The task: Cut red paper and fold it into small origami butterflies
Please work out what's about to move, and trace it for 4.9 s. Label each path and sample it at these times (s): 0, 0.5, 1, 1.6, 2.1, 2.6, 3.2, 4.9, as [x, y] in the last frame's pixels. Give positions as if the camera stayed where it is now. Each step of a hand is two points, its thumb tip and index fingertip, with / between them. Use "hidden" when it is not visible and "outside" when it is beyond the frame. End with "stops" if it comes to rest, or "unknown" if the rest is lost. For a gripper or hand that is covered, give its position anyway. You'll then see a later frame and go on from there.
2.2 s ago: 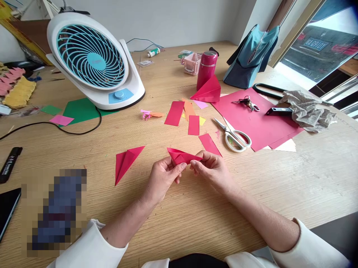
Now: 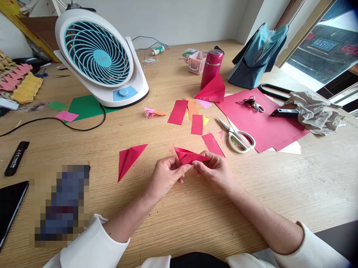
left hand: [194, 165]/[188, 168] [194, 166]/[189, 166] [191, 165]/[183, 170] [192, 165]/[189, 168] [191, 164]/[186, 168] [187, 160]/[179, 165] [191, 161]/[186, 164] [182, 159]/[177, 160]
right hand: [191, 162]/[197, 167] [190, 165]/[198, 167] [190, 165]/[195, 166] [188, 167]/[193, 171] [186, 168]/[192, 171] [186, 168]/[193, 174] [187, 166]/[195, 172] [184, 172]/[189, 174]

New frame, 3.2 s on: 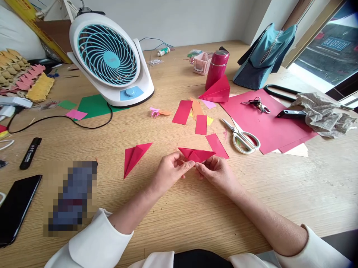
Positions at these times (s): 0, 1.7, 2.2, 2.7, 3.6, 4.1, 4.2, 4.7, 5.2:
folded red paper triangle: [196, 155] [195, 162] [186, 171] [182, 160] [180, 146] [179, 139] stops
folded red paper triangle: [135, 156] [135, 156] [135, 156] [135, 156] [174, 149] [194, 150] [194, 152] [194, 153] [193, 156]
left hand: [196, 160]/[190, 163] [187, 158]/[182, 158] unknown
right hand: [191, 165]/[199, 171] [189, 171]/[193, 173] [194, 167]/[196, 171] [195, 158]/[193, 163] [191, 155]/[189, 144] [196, 152]/[199, 156] [194, 154]/[196, 157] [193, 155]/[197, 158] [194, 154]/[201, 158]

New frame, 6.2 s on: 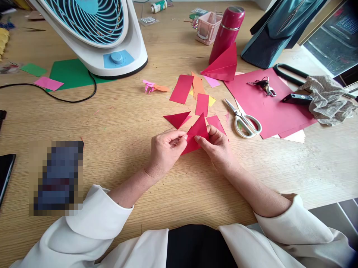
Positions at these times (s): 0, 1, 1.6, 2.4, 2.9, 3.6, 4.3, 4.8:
folded red paper triangle: [196, 135] [192, 146] [190, 138] [194, 132] [191, 129] [192, 128] stops
left hand: [186, 137]/[188, 141] [189, 134]/[191, 141] [187, 131]/[188, 130] [196, 137]/[187, 142] [194, 136]/[183, 140] [194, 138]/[186, 141] [193, 136]/[185, 141] [187, 136]/[185, 140]
right hand: [195, 137]/[203, 140] [199, 139]/[197, 146] [199, 145]/[197, 122] [190, 142]/[198, 150] [187, 144]/[192, 152] [186, 144]/[195, 152] stops

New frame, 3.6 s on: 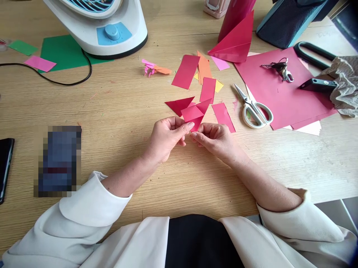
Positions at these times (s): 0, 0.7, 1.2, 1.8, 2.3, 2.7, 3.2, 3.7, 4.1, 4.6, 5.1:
folded red paper triangle: [196, 114] [195, 115] [197, 117] [201, 119] [201, 119] [201, 118] [201, 124] [197, 127] [198, 125] [195, 127] [195, 128]
left hand: [198, 125]/[188, 129] [196, 124]/[187, 129] [190, 123]/[187, 127] [187, 123]/[186, 129] [196, 121]/[191, 127] [195, 122]/[190, 129] [196, 131]/[190, 136] [195, 134]/[189, 138] [198, 132]/[190, 136] stops
right hand: [189, 132]/[198, 142] [188, 133]/[197, 141] [190, 132]/[197, 139] [195, 128]/[199, 138] [195, 128]/[199, 138] [194, 129]/[196, 134] [193, 134]/[199, 138] [197, 137]/[205, 141] [197, 134]/[202, 138] [195, 136]/[201, 141] [195, 136]/[202, 141]

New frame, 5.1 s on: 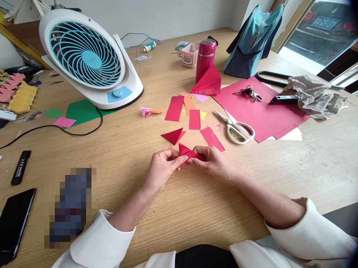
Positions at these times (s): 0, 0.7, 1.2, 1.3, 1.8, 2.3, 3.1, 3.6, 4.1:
folded red paper triangle: [187, 154] [186, 158] [189, 145] [189, 146] [196, 157] [193, 154] [189, 163] [184, 165] [174, 154]
left hand: [191, 157]/[185, 159] [185, 152]/[179, 153] [190, 156]/[185, 160] [189, 156]/[184, 162] [194, 165]/[185, 173] [191, 162]/[185, 169] [185, 156]/[183, 162] [183, 156]/[178, 160] [169, 148]/[167, 149]
right hand: [189, 161]/[196, 164] [187, 163]/[195, 167] [187, 153]/[196, 158] [187, 153]/[196, 158] [187, 158]/[196, 161] [192, 152]/[198, 154] [189, 158]/[196, 160] [184, 160]/[189, 158] [182, 161]/[188, 159]

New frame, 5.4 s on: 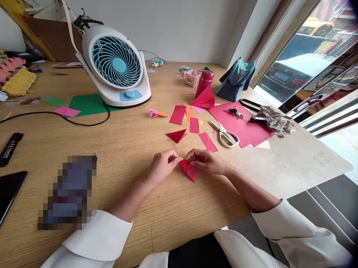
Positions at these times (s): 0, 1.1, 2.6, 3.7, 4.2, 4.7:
folded red paper triangle: [188, 169] [193, 177] stops
left hand: [181, 159]/[176, 165] [191, 180]/[189, 175] [183, 172]/[182, 176] [180, 172]/[180, 176] [184, 184]/[191, 178] [185, 188]/[191, 179]
right hand: [190, 164]/[187, 162] [198, 174]/[196, 177] [196, 173]/[204, 174] [197, 170]/[203, 174] stops

